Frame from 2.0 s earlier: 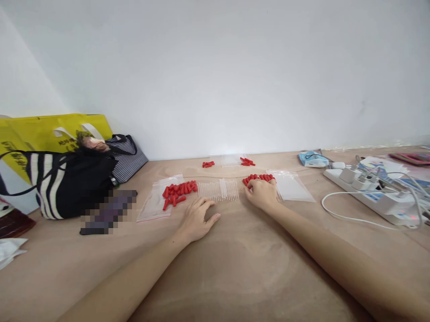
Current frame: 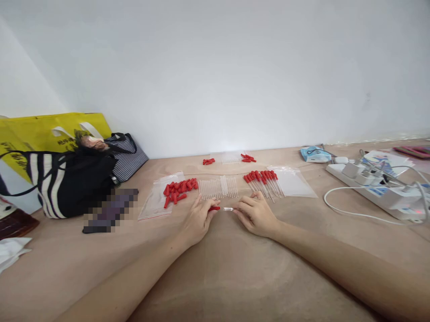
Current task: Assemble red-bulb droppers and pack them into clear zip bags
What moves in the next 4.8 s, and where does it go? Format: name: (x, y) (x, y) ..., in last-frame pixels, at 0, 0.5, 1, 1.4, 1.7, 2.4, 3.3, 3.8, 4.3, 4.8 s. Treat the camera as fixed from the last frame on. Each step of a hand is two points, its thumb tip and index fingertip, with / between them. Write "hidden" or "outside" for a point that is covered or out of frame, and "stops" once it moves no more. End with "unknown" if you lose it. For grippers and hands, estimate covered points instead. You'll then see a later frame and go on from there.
red rubber bulb: (215, 208) (217, 209) (219, 216) (223, 219) (223, 221) (229, 197) (242, 179) stops
clear glass dropper tube: (230, 209) (229, 211) (228, 214) (231, 217) (230, 219) (240, 201) (246, 188) stops
red rubber bulb: hidden hidden hidden hidden hidden hidden hidden hidden (176, 187) (188, 188)
clear glass dropper tube: hidden hidden hidden hidden hidden hidden hidden hidden (238, 187) (243, 197)
left hand: (216, 210)/(220, 209) (217, 211)/(222, 211) (221, 215)/(224, 217) (225, 219)/(227, 223) (225, 220)/(228, 224) (217, 219)/(221, 201) (217, 223)/(223, 215) (217, 225)/(224, 217) (183, 186)/(177, 189) (195, 189)/(193, 192)
right hand: (237, 211)/(233, 210) (236, 214)/(231, 214) (237, 216)/(229, 216) (241, 215)/(234, 219) (235, 218)/(230, 221) (245, 204)/(242, 203) (247, 181)/(248, 184) (237, 185)/(238, 186) (243, 193)/(246, 195) (249, 203)/(251, 204)

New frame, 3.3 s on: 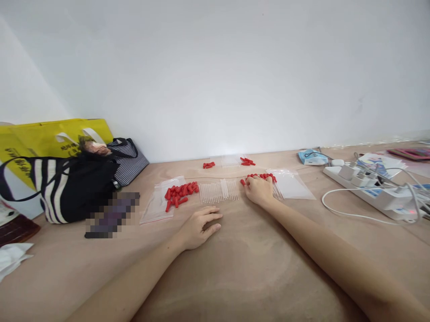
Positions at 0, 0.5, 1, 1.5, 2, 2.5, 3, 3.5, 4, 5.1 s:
red rubber bulb: hidden hidden (177, 190) (189, 191) (215, 214) (217, 208) (219, 209) (222, 217) (221, 220) (252, 177)
clear glass dropper tube: hidden hidden (238, 190) (244, 199) (240, 205) (231, 206) (230, 211) (232, 216) (232, 218) (256, 187)
left hand: (218, 226)/(224, 218) (219, 227)/(225, 219) (184, 189)/(179, 192) (197, 193)/(195, 195) (217, 215)/(221, 213) (218, 211)/(222, 209) (224, 210)/(225, 214) (227, 218)/(227, 223) (229, 222)/(229, 223) (219, 218)/(221, 215)
right hand: (247, 184)/(248, 187) (237, 188)/(238, 189) (244, 196)/(246, 198) (250, 205)/(251, 207) (248, 209)/(241, 207) (239, 211)/(235, 210) (237, 214)/(235, 217) (240, 214)/(236, 219) (235, 218)/(232, 220) (254, 180)/(255, 179)

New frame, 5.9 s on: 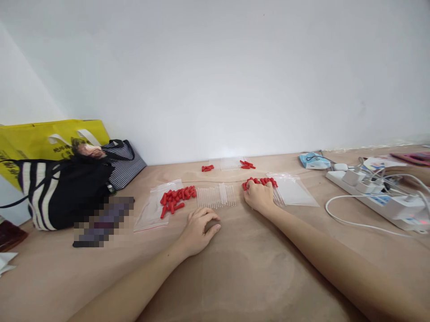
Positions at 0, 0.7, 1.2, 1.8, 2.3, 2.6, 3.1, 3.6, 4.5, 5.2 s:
red rubber bulb: hidden hidden (186, 190) (214, 228) (217, 219) (218, 219) (218, 225) (221, 231) (249, 185) (256, 182)
clear glass dropper tube: hidden hidden hidden (233, 187) (231, 216) (230, 219) (230, 224) (232, 230) (254, 194) (260, 191)
left hand: (218, 226)/(221, 223) (189, 196)/(188, 193) (185, 192)/(189, 196) (217, 229)/(221, 227) (218, 222)/(224, 221) (221, 222)/(225, 222) (224, 225)/(225, 230) (227, 231)/(226, 235) (214, 223)/(212, 206) (216, 224)/(217, 212)
right hand: (248, 190)/(250, 190) (238, 191)/(242, 194) (231, 189)/(238, 192) (233, 186)/(237, 189) (238, 221)/(237, 222) (237, 222)/(238, 225) (237, 224)/(239, 229) (235, 229)/(234, 232) (256, 192)/(253, 195) (258, 186)/(258, 185)

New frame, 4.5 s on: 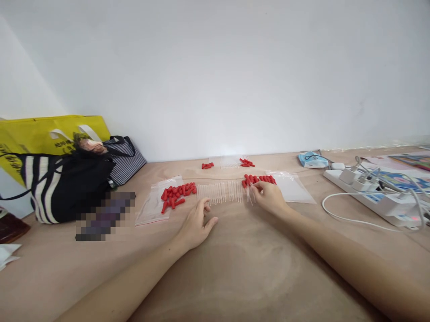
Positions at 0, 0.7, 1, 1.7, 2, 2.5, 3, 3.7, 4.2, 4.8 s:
red rubber bulb: (247, 182) (255, 179) (245, 183) (243, 183) (242, 184) (240, 185) stops
clear glass dropper tube: (252, 191) (258, 188) hidden hidden hidden hidden (244, 195) stops
red rubber bulb: hidden hidden hidden hidden hidden (180, 198) (210, 212) (216, 214) (217, 215) (217, 223)
clear glass dropper tube: hidden hidden hidden hidden hidden (238, 186) (233, 211) (228, 215) (228, 215) (229, 222)
left hand: (213, 218)/(212, 202) (215, 219)/(216, 208) (215, 219)/(216, 209) (215, 219)/(216, 210) (213, 217)/(214, 210) (183, 199)/(183, 200) (207, 212)/(213, 213) (218, 216)/(220, 217) (220, 217)/(223, 218) (223, 223)/(223, 228)
right hand: (254, 189)/(251, 192) (256, 184)/(256, 182) (245, 185)/(247, 186) (246, 186)/(249, 191) (243, 190)/(245, 192) (240, 188)/(243, 193) (240, 214)/(237, 214) (236, 218)/(233, 217) (235, 219)/(230, 219) (236, 222)/(231, 225)

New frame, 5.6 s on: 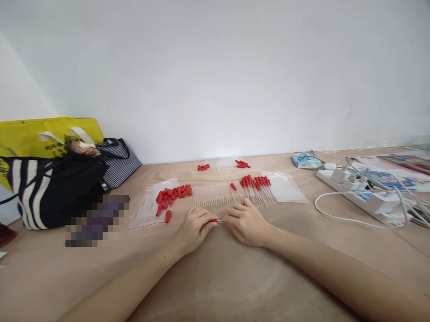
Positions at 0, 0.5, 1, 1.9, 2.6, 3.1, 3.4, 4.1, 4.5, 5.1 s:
red rubber bulb: (213, 221) (238, 182) (237, 185) hidden hidden hidden hidden hidden hidden hidden
clear glass dropper tube: (222, 221) (243, 190) hidden hidden hidden hidden hidden hidden hidden hidden
red rubber bulb: (168, 216) (168, 216) (168, 216) hidden (212, 222) (214, 216) (213, 217) (216, 230) (215, 223) (239, 178)
clear glass dropper tube: hidden hidden hidden hidden (228, 212) (226, 215) (224, 217) (227, 227) (223, 223) (245, 187)
left hand: (216, 222)/(219, 222) (205, 218)/(207, 215) (205, 217)/(207, 217) (176, 208)/(178, 201) (216, 226)/(219, 216) (215, 218)/(218, 219) (216, 218)/(219, 221) (222, 229)/(222, 234) (218, 224)/(220, 229) (212, 223)/(215, 221)
right hand: (228, 224)/(225, 224) (240, 185)/(243, 186) (239, 191)/(243, 192) (235, 193)/(235, 197) (238, 214)/(231, 215) (234, 219)/(230, 219) (232, 222)/(228, 224) (232, 225)/(229, 229) (228, 225)/(226, 226) (243, 185)/(242, 187)

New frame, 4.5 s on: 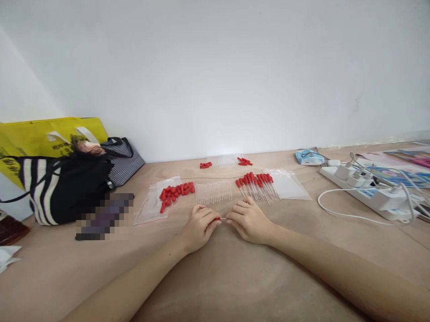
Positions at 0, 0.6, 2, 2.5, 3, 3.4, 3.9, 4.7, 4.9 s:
red rubber bulb: (217, 219) (241, 175) hidden hidden hidden hidden hidden hidden hidden
clear glass dropper tube: (225, 219) (247, 184) hidden hidden hidden hidden hidden hidden hidden
red rubber bulb: hidden hidden (179, 184) (207, 216) (204, 220) (214, 215) (213, 218) (216, 227) (217, 224)
clear glass dropper tube: hidden hidden hidden (232, 182) (231, 209) (225, 215) (224, 219) (225, 226) (225, 223)
left hand: (220, 220)/(222, 225) (215, 219)/(217, 217) (186, 183)/(180, 188) (205, 212)/(205, 212) (210, 223)/(213, 219) (216, 218)/(219, 217) (217, 218)/(218, 223) (222, 227)/(221, 232) (221, 225)/(221, 226)
right hand: (230, 221)/(228, 222) (245, 182)/(244, 184) (230, 187)/(232, 188) (233, 182)/(235, 185) (240, 210)/(233, 211) (234, 216)/(228, 216) (233, 221)/(226, 221) (229, 224)/(226, 228) (228, 223)/(225, 226)

